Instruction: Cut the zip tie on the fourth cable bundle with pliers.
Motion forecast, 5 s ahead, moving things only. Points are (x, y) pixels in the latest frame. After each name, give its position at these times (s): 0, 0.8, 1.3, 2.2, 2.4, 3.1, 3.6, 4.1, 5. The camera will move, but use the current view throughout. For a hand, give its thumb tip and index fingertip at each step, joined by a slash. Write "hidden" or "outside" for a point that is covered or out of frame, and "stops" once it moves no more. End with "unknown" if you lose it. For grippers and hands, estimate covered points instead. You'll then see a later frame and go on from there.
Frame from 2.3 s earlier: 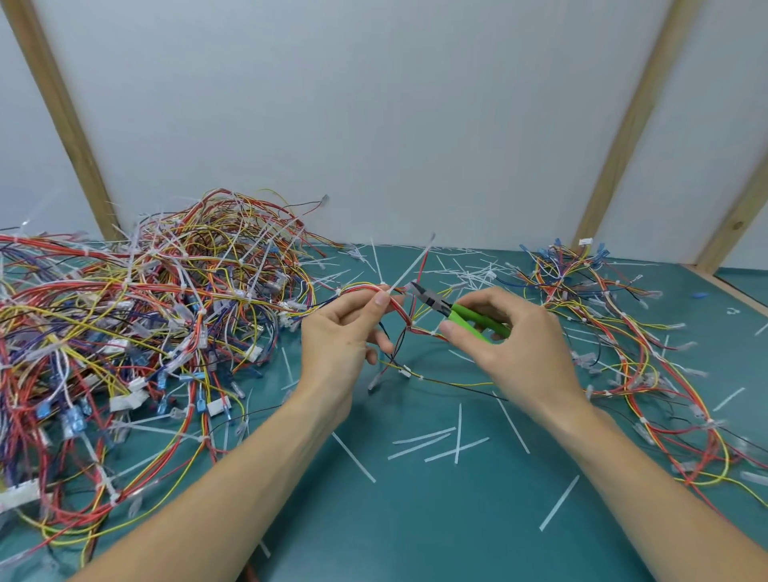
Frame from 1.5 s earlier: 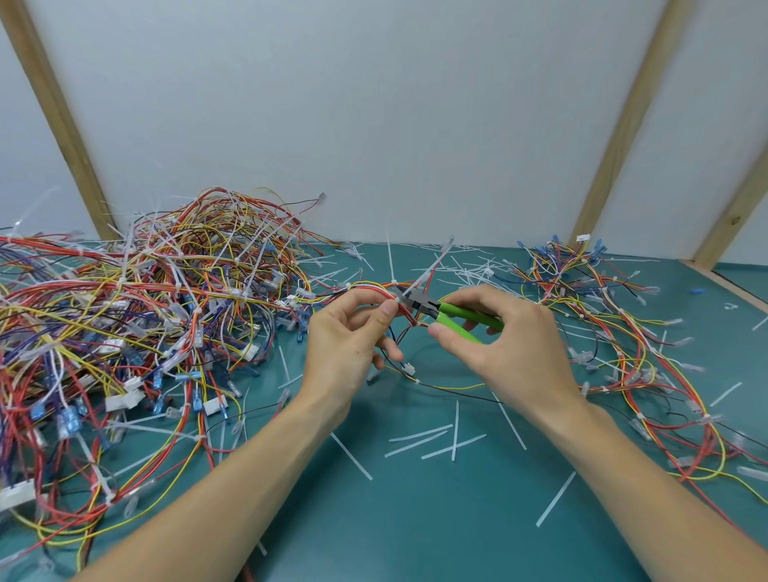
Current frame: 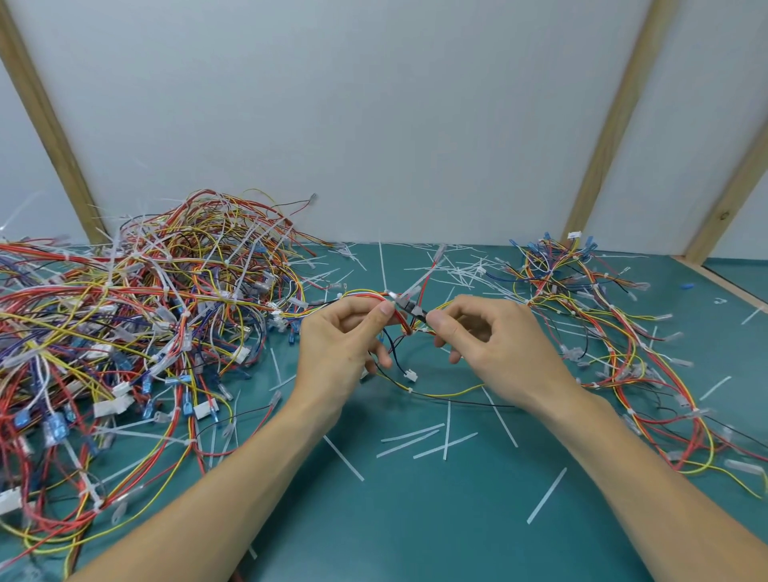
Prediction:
green-handled cutting pliers: (432, 319) (435, 318) (458, 296) (454, 303) (446, 304) (445, 316) (439, 317) (432, 326) (438, 331)
left hand: (388, 305)/(389, 315) (387, 303)/(390, 312) (364, 289)/(373, 305) (398, 301)/(403, 317) (404, 312)/(411, 320) (382, 302)/(377, 304) (381, 308)/(380, 302) (389, 310)/(385, 316) (393, 320)/(389, 325)
right hand: (428, 310)/(433, 335) (429, 311)/(434, 332) (438, 308)/(449, 293) (423, 324)/(437, 315) (421, 331)/(430, 324) (439, 323)/(445, 320) (436, 329)/(440, 317) (426, 329)/(427, 335) (428, 328)/(440, 348)

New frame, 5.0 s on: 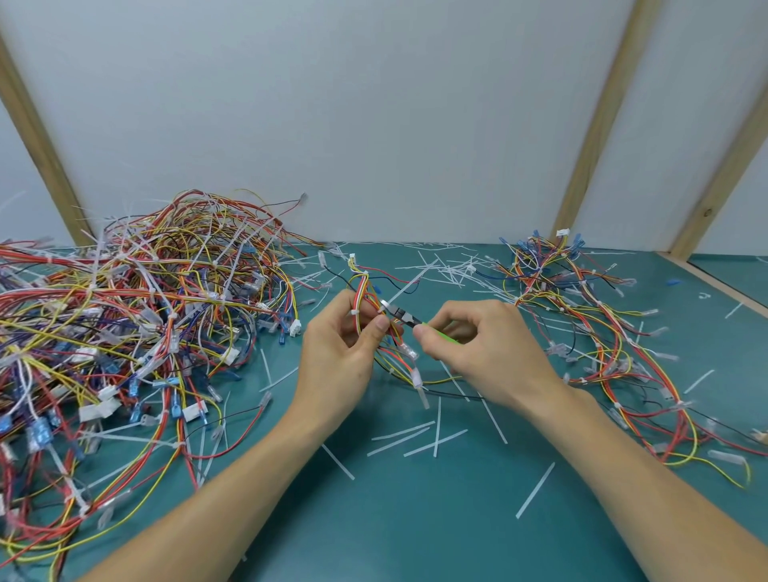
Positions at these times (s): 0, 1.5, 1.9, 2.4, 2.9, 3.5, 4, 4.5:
green-handled cutting pliers: (427, 329) (469, 293) (482, 284) (451, 309) (440, 312) (435, 311) (435, 324) (436, 328)
red, yellow and black cable bundle: (379, 314) (392, 309) (394, 307) (373, 297) (380, 288) (366, 298) (349, 298) (357, 301)
left hand: (383, 319)/(379, 324) (349, 285)/(375, 280) (383, 306)/(378, 287) (338, 277)/(349, 276) (350, 274)/(361, 306) (380, 300)/(376, 305) (356, 296)/(355, 305) (363, 301)/(368, 308)
right hand: (417, 326)/(429, 346) (442, 296)/(445, 298) (455, 290)/(453, 286) (424, 339)/(438, 319) (417, 338)/(434, 320) (409, 323)/(427, 318) (414, 334)/(437, 326) (416, 337)/(440, 329)

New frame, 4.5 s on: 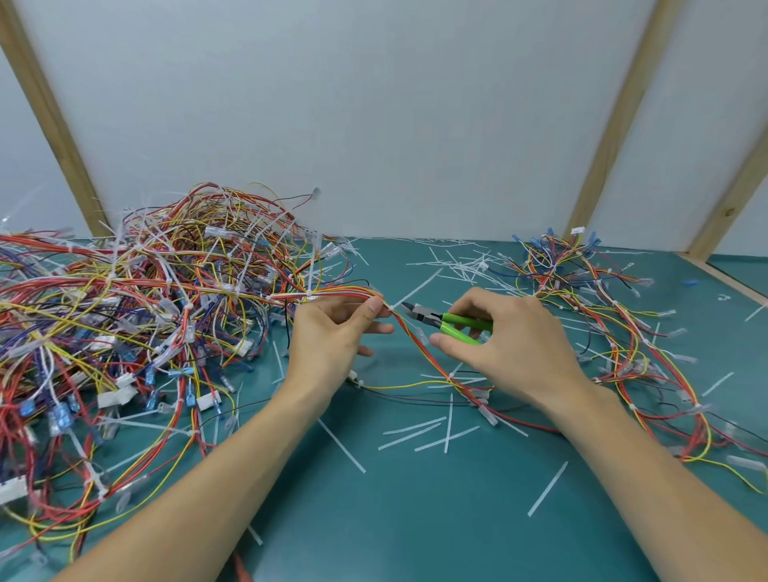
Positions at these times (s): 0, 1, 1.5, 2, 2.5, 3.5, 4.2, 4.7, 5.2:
green-handled cutting pliers: (449, 324) (445, 324) (443, 330) (443, 336) (443, 336) (443, 336) (447, 327) (489, 286) (470, 306)
left hand: (376, 296)/(381, 302) (378, 298)/(380, 306) (382, 300)/(383, 306) (384, 303)/(384, 308) (384, 303)/(384, 308) (385, 303)/(385, 309) (385, 300)/(384, 306) (349, 286)/(355, 286) (341, 275)/(346, 287)
right hand: (428, 333)/(453, 325) (425, 332)/(449, 325) (422, 333)/(443, 338) (422, 335)/(442, 348) (421, 334)/(441, 348) (424, 331)/(446, 350) (429, 321)/(450, 344) (479, 269)/(484, 301) (441, 327)/(457, 318)

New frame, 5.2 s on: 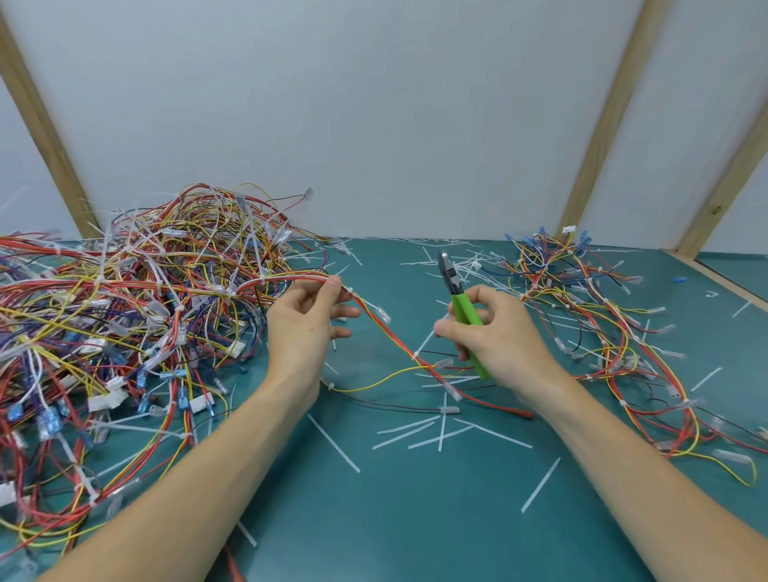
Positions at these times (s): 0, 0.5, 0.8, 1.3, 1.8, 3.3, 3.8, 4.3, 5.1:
green-handled cutting pliers: (463, 305) (475, 288) (480, 285) (460, 295) (425, 334) (428, 345) (430, 345) stops
red, yellow and black cable bundle: (350, 295) (380, 299) (377, 295) (367, 285) (346, 269) (354, 276) stops
left hand: (334, 275)/(339, 287) (421, 328)/(423, 345) (421, 327)/(417, 343) (396, 315)/(395, 317) (364, 291)/(368, 296) (379, 306)/(379, 314) (381, 309)/(380, 316) stops
right hand: (434, 326)/(450, 316) (436, 303)/(452, 298) (441, 301)/(459, 294) (453, 283)/(452, 309) (424, 321)/(410, 353) (422, 331)/(429, 361) (426, 332)/(440, 364) stops

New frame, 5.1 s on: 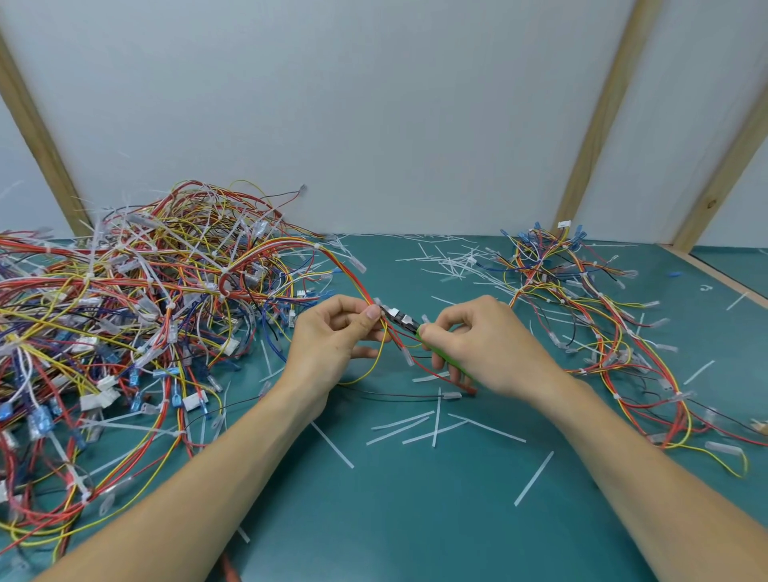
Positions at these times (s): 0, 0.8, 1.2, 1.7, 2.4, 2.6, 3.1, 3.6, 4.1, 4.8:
green-handled cutting pliers: (428, 338) (461, 320) (452, 340) stops
red, yellow and black cable bundle: (350, 275) (325, 264) (355, 267) (365, 275) (364, 286) (374, 302) (379, 294) (367, 306) (397, 325) (378, 313)
left hand: (376, 307)/(373, 315) (326, 290)/(336, 287) (361, 289)/(375, 284) (380, 291)/(384, 291) (382, 300)/(382, 306) (395, 315)/(391, 328) (348, 278)/(356, 274) (350, 283)/(367, 290) (394, 311)/(397, 321) (355, 279)/(360, 292)
right hand: (424, 330)/(438, 361) (446, 313)/(460, 323) (428, 332)/(438, 326) (402, 328)/(388, 358) (400, 324)/(406, 321) (399, 336)/(405, 337) (430, 321)/(437, 346) (446, 328)/(448, 342) (406, 334)/(413, 341) (455, 309)/(460, 334)

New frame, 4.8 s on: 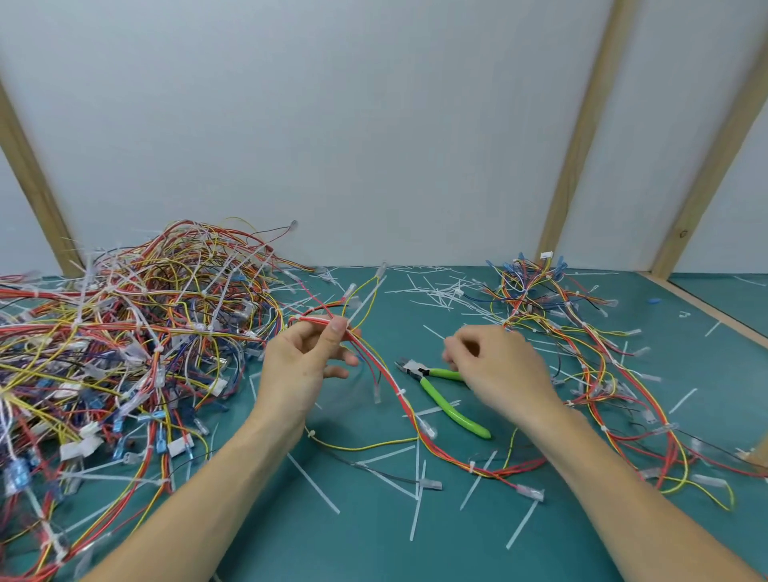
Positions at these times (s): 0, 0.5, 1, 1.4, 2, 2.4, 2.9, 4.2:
green-handled cutting pliers: (434, 382) (439, 377) (406, 336) (395, 354) (396, 354) (395, 353) (394, 353) (445, 365)
red, yellow and black cable bundle: (366, 350) (373, 348) (357, 340) (359, 345) (361, 345) (358, 345) (362, 349) (314, 338)
left hand: (343, 318)/(349, 330) (353, 328)/(359, 334) (335, 314)/(340, 321) (339, 315)/(342, 322) (338, 314)/(341, 322) (340, 317)/(341, 325) (349, 324)/(348, 332) (270, 297)/(278, 297)
right hand: (443, 343)/(448, 368) (430, 381)/(465, 380) (434, 334)/(405, 358) (422, 352)/(409, 373) (421, 355)/(414, 373) (421, 355)/(411, 371) (420, 355)/(413, 376) (435, 366)/(446, 347)

